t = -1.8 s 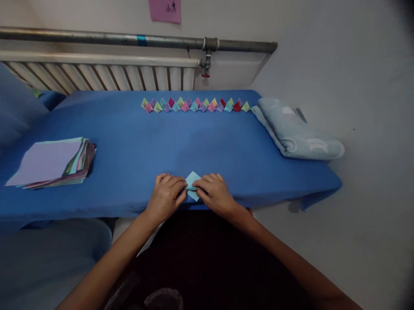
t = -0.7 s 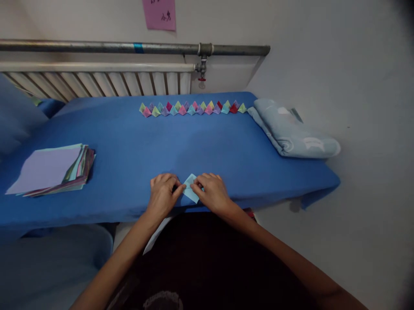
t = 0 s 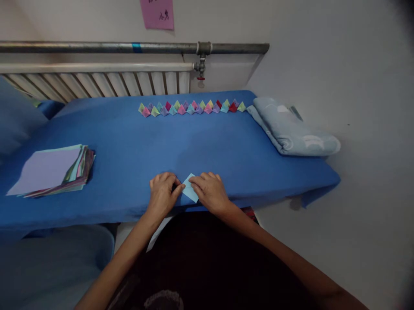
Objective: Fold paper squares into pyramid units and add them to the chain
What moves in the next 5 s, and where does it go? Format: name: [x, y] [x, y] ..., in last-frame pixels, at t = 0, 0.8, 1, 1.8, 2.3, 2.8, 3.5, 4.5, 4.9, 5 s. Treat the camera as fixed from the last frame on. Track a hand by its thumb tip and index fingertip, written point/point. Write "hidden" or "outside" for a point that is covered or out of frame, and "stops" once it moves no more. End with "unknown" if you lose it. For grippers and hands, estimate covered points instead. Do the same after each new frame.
light blue folded paper: [190, 188] [193, 188] [195, 187] [193, 169] [202, 170] [197, 178] [195, 178] stops
left hand: [182, 183]/[179, 184] [185, 189]/[188, 190] [189, 182]/[188, 184] [191, 171]/[182, 171] [200, 175]/[192, 177] [197, 173]/[190, 178] [186, 176]/[190, 178] [186, 185]/[186, 187] [187, 181]/[184, 186] [187, 181]/[184, 186]
right hand: [192, 183]/[189, 182] [194, 179]/[191, 174] [203, 173]/[196, 167] [215, 166]/[211, 164] [200, 171]/[196, 170] [197, 178]/[193, 178] [201, 176]/[194, 176] [207, 185]/[206, 188] [207, 182]/[208, 187] [207, 182]/[208, 187]

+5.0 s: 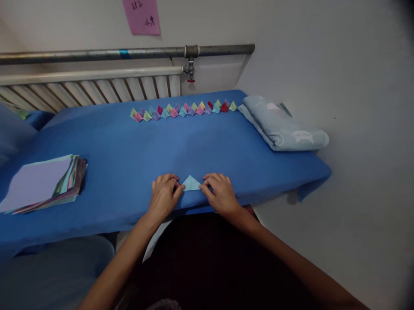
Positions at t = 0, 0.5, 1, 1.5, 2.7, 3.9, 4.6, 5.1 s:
left hand: [182, 184]/[179, 189] [182, 185]/[180, 189] [185, 184]/[187, 185] [186, 187]/[192, 187] [187, 188]/[192, 185] [173, 199]/[181, 189] [183, 197]/[189, 187] [183, 200]/[192, 189]
right hand: [202, 183]/[204, 189] [202, 182]/[204, 187] [201, 182]/[203, 185] [201, 185]/[202, 185] [193, 198]/[188, 190] [193, 196]/[188, 190] [194, 195]/[189, 188] [193, 189]/[188, 183]

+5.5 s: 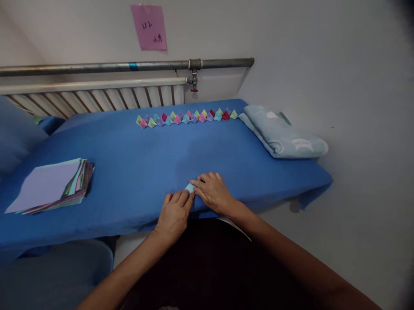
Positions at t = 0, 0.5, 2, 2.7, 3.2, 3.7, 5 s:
left hand: [184, 204]/[194, 192] [185, 204]/[195, 193] [174, 206]/[184, 195] [186, 194]/[183, 196] [191, 190]/[193, 181] [190, 190]/[192, 184] [190, 187]/[185, 186]
right hand: [194, 187]/[190, 182] [200, 202]/[195, 193] [201, 204]/[197, 192] [201, 203]/[197, 192] [201, 203]/[197, 192] [202, 203]/[198, 194] [201, 188]/[201, 188]

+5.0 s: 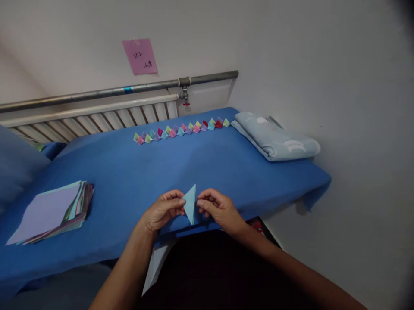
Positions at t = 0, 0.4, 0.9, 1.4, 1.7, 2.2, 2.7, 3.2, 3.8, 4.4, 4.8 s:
light blue folded paper: [190, 204] [192, 207] [193, 208] [196, 208] [197, 200] [196, 192] [194, 191] [196, 191] [196, 197] [190, 197] [191, 201]
left hand: [187, 200]/[183, 199] [190, 203]/[187, 203] [190, 206]/[189, 204] [194, 206]/[191, 203] [187, 194]/[183, 191] [196, 203]/[195, 204] [192, 198]/[191, 195] [193, 196]/[192, 194] [190, 195]/[191, 193] [188, 196]/[182, 190] [189, 194]/[188, 196]
right hand: [198, 201]/[198, 200] [196, 201]/[197, 202] [197, 202]/[195, 204] [199, 206]/[198, 207] [202, 197]/[204, 202] [201, 194]/[201, 199] [197, 195]/[198, 201] [198, 193]/[196, 196] [199, 193]/[194, 190] [198, 191]/[194, 188] [193, 195]/[196, 202]

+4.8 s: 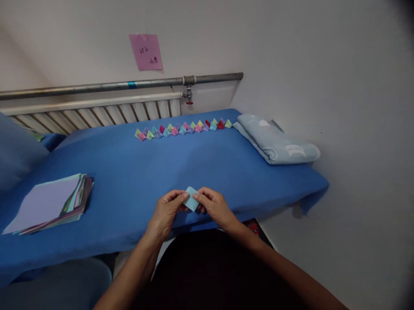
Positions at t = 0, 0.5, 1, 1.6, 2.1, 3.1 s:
left hand: [190, 192]/[188, 194] [189, 189]/[186, 196] [186, 188]/[184, 198] [188, 194]/[189, 196] [191, 197]/[196, 197] [182, 219]/[194, 207]
right hand: [194, 194]/[195, 200] [190, 202]/[190, 197] [192, 201]/[192, 191] [198, 204]/[191, 204] [199, 206]/[193, 204] [200, 219]/[194, 205]

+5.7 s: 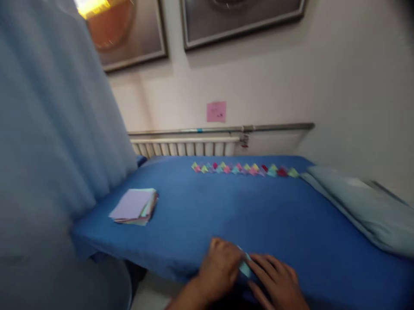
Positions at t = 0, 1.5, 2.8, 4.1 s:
left hand: [241, 265]/[249, 260] [241, 270]/[245, 260] [242, 266]/[247, 264] [239, 252]/[240, 245]
right hand: [256, 282]/[241, 263] [254, 269]/[244, 262] [257, 267]/[251, 264] [252, 257]/[253, 263]

